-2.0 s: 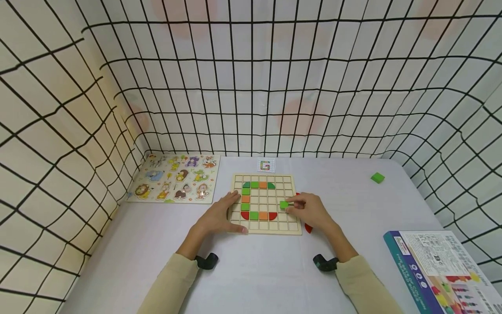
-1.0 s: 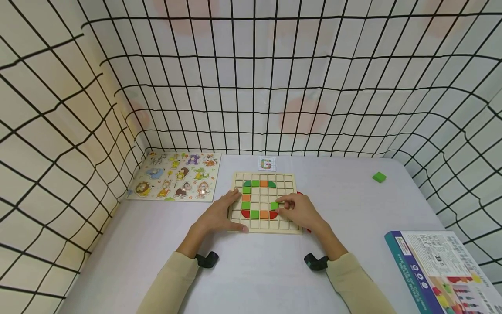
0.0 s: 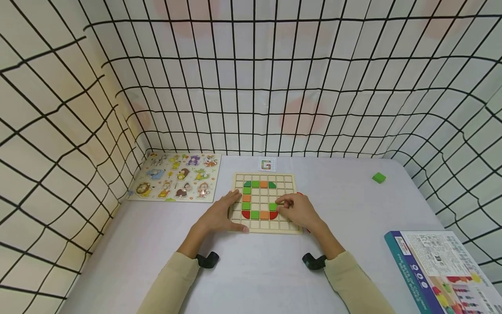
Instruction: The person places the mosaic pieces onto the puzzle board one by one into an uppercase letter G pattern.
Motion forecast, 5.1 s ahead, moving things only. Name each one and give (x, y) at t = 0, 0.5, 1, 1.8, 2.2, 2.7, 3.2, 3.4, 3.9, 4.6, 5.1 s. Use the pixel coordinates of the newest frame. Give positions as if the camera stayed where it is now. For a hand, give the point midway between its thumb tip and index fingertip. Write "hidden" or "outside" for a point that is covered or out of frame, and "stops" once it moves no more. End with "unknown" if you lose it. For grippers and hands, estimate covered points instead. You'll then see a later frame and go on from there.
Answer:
red quarter-circle mosaic tile: (300, 194) (300, 194) (300, 194) (301, 196) (302, 197) (297, 197) (289, 198) (285, 198) (279, 198) (273, 198) (272, 198)
right hand: (279, 206) (287, 203) (301, 201) (303, 198) (304, 199) (301, 199) (291, 199) (287, 199) (281, 198) (274, 199) (275, 199)

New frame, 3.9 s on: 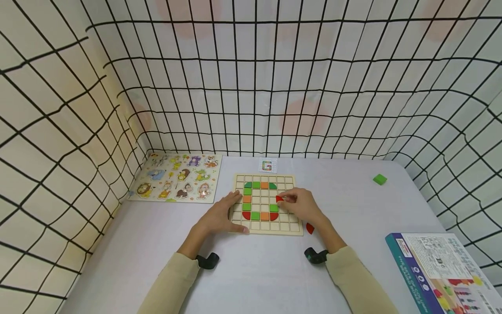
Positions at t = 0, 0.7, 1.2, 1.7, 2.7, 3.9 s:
right hand: (281, 199) (275, 200) (276, 200) (281, 198) (311, 216) (313, 222)

